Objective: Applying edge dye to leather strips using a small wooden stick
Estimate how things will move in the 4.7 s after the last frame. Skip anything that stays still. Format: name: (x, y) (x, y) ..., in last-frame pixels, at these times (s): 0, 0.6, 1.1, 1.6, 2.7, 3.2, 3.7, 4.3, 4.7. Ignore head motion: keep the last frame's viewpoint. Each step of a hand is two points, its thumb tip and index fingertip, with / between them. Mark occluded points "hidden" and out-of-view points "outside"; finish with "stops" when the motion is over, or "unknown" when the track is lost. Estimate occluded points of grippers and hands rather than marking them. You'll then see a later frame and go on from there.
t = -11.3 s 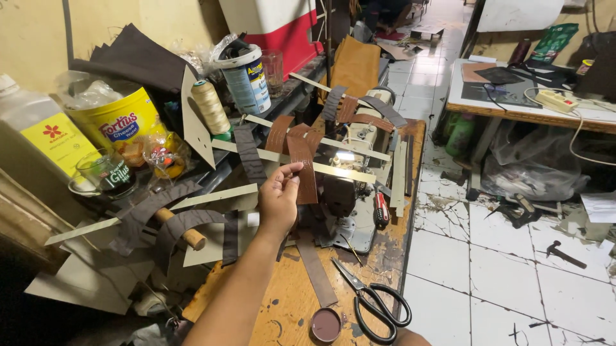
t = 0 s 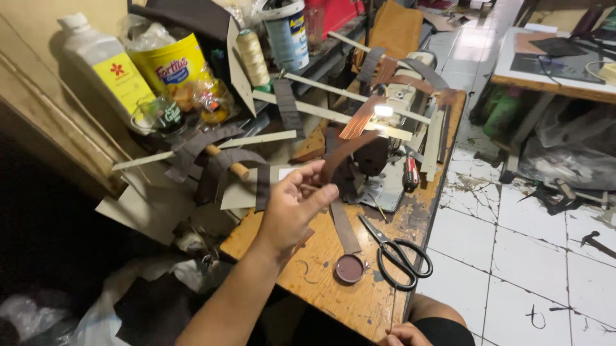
thin wooden stick: (393, 309) (397, 326) (392, 314) (389, 314) (389, 319) (389, 319) (388, 319) (333, 309) (312, 334)
brown stitched leather strip: (342, 155) (301, 254) (268, 244) (253, 237) (252, 242) stops
brown stitched leather strip: hidden (266, 241) (266, 241) (266, 241) (268, 253) (271, 256) (274, 260) (297, 295) (292, 289)
left hand: (333, 193)/(327, 166) (300, 288)/(295, 270) (267, 271)/(256, 254) (254, 256)/(244, 238) (269, 265)/(275, 260) (277, 275)/(280, 268) (281, 286)/(283, 276) (312, 321)/(312, 318) (311, 320)/(317, 310)
right hand: (388, 337)/(389, 332) (391, 339)/(391, 332) (385, 332)/(386, 329) (382, 333)/(383, 331) (382, 338)/(385, 334) (382, 338)/(384, 333) (381, 339)/(383, 334) (337, 327)/(330, 328) (320, 344)/(314, 345)

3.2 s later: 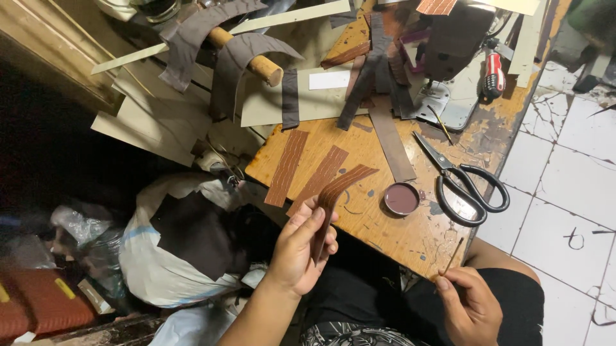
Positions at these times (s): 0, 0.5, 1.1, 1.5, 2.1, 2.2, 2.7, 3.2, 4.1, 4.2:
thin wooden stick: (450, 259) (449, 259) (399, 258) (372, 285) (367, 297) (379, 279) (425, 214) (428, 217) (392, 262) (386, 268)
brown stitched leather strip: (328, 202) (334, 208) (369, 258) (361, 249) (342, 239) (338, 240) (301, 239) (335, 242) stops
left hand: (322, 211)/(323, 201) (327, 224)/(327, 211) (366, 265)/(364, 259) (364, 264)/(370, 250) (349, 248)/(349, 237) (347, 254)/(339, 221) (320, 251)/(308, 214) (340, 240)/(346, 226) (344, 238)/(344, 239) (343, 238)/(349, 222)
right hand: (441, 279)/(443, 274) (439, 280)/(442, 274) (403, 280)/(395, 280) (384, 298)/(374, 296) (384, 307)/(377, 303) (413, 268)/(411, 268) (445, 232)/(447, 231) (453, 240)/(459, 244) (429, 284)/(431, 273) (420, 289)/(423, 278)

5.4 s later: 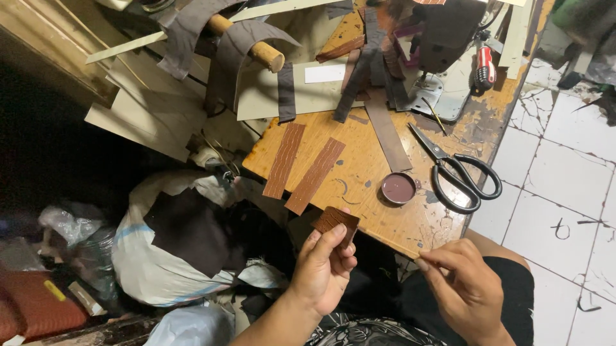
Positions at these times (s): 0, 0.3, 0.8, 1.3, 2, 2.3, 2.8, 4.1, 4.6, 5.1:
thin wooden stick: (389, 242) (423, 204) (425, 205) (418, 231) (394, 247) (397, 242) (399, 239) (426, 206) (423, 206) (405, 242)
brown stitched leather strip: (338, 225) (332, 223) (329, 223) (333, 224) (339, 227) (341, 227) (341, 227) (333, 205) (336, 209) (347, 217)
left hand: (341, 228)/(342, 224) (337, 227)/(340, 210) (336, 224)/(337, 218) (342, 227)/(346, 210) (348, 231)/(355, 214) (348, 232)/(355, 215) (350, 232)/(357, 216) (334, 230)/(335, 210) (338, 233)/(333, 199) (342, 242)/(349, 201)
right hand: (420, 264)/(424, 254) (446, 228)/(448, 224) (450, 227)/(450, 222) (446, 250)/(450, 239) (427, 269)/(430, 256) (429, 266)/(435, 255) (430, 264)/(435, 254) (449, 225)/(451, 219) (449, 228)/(451, 223) (438, 269)/(441, 255)

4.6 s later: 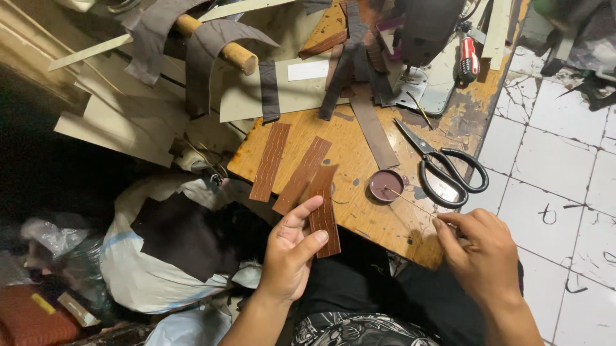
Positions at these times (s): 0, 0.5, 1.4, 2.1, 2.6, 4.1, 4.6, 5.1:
thin wooden stick: (411, 203) (393, 241) (376, 260) (372, 270) (373, 257) (383, 249) (378, 250) (369, 273)
brown stitched leather strip: (322, 210) (334, 218) (334, 220) (332, 220) (336, 223) (335, 222) stops
left hand: (325, 235)/(319, 200) (330, 245)/(335, 202) (331, 247)/(335, 204) (329, 246)/(333, 203) (330, 254)/(338, 204) (330, 244)/(336, 199) stops
right hand: (437, 224)/(439, 218) (426, 267)/(429, 253) (409, 279)/(411, 265) (402, 284)/(405, 273) (404, 277)/(406, 265) (423, 265)/(424, 256) (413, 270)/(416, 262) (401, 290)/(404, 278)

